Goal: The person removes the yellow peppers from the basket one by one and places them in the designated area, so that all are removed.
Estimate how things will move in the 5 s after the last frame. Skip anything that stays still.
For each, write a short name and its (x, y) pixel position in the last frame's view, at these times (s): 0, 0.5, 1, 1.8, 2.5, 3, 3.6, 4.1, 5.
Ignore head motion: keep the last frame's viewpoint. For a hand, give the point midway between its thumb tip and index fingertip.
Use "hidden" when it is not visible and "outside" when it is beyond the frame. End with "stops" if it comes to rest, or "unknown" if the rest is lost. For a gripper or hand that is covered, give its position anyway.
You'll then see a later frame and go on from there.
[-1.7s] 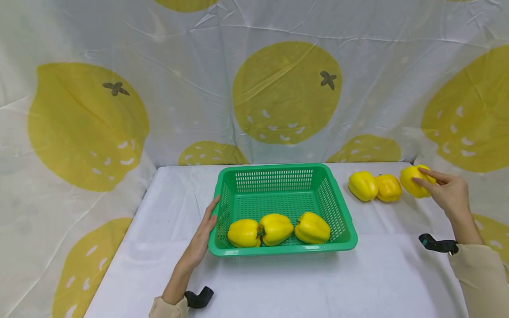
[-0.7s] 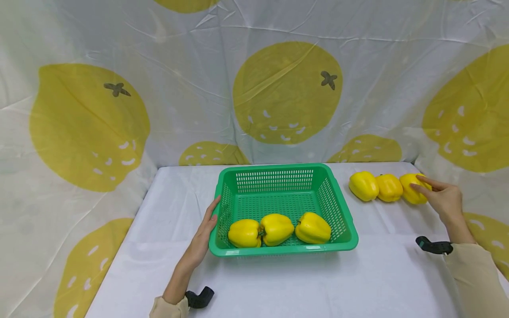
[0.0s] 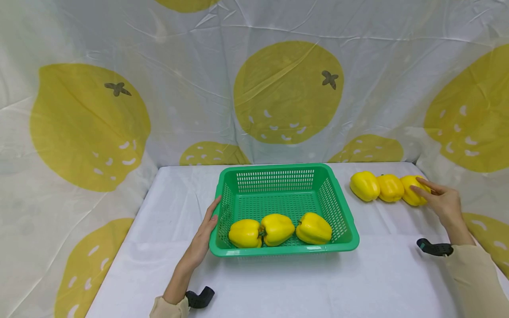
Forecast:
right hand: (412, 182) (413, 181) (424, 175) (378, 159) (339, 178) (321, 194) (313, 209) (307, 216) (304, 226)

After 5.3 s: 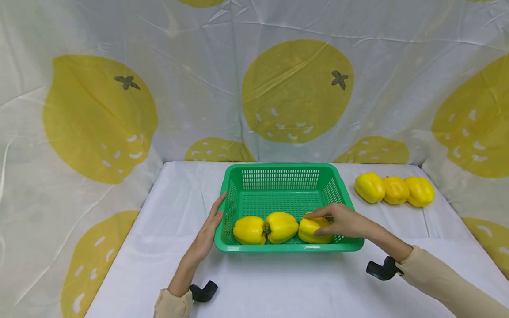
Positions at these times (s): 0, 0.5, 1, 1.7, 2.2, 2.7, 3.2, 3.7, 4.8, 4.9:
yellow bell pepper: (316, 230) (314, 230) (314, 225) (320, 214) (332, 209) (338, 202) (354, 199) (370, 200) (382, 206) (382, 207)
right hand: (305, 226) (303, 226) (303, 220) (314, 209) (327, 202) (335, 196) (352, 191) (369, 192) (380, 197) (380, 197)

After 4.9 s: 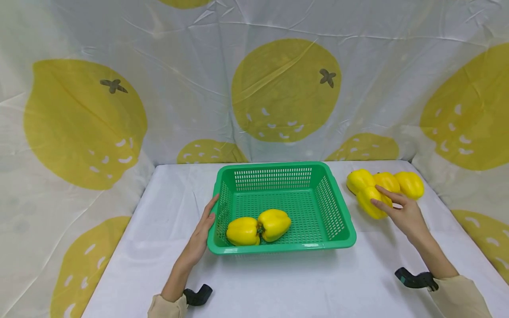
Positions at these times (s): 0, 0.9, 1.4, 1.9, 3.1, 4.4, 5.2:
right hand: (372, 192) (370, 199) (372, 200) (374, 201) (375, 185) (291, 162) (267, 180)

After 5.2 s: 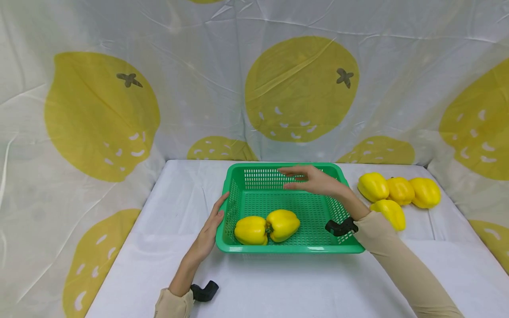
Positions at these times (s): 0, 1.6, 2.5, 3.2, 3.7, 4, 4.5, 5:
yellow bell pepper: (283, 225) (282, 225) (284, 222) (283, 201) (292, 189) (305, 180) (337, 175) (376, 181)
right hand: (277, 180) (276, 220) (275, 220) (275, 197) (285, 184) (300, 174) (335, 167) (377, 173)

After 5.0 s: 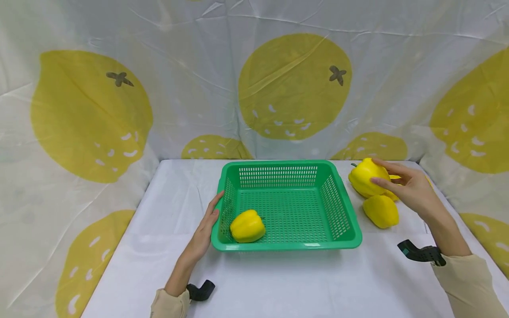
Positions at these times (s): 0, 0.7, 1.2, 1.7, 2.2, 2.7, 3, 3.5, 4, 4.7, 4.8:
yellow bell pepper: (370, 178) (404, 190) (418, 204) (417, 215) stops
right hand: (370, 170) (406, 184) (417, 195) (419, 205) (419, 206) (419, 206) (420, 208) (415, 189) (375, 164) (306, 154) (299, 157)

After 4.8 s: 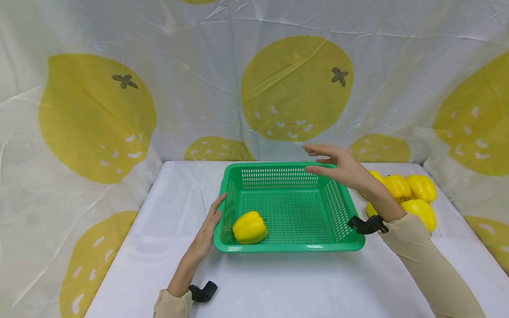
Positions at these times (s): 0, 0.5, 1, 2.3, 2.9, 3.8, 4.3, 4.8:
yellow bell pepper: (250, 228) (250, 228) (250, 228) (250, 228) (250, 227) (269, 201) stops
right hand: (301, 158) (272, 173) (255, 191) (246, 222) (247, 223) (265, 199) stops

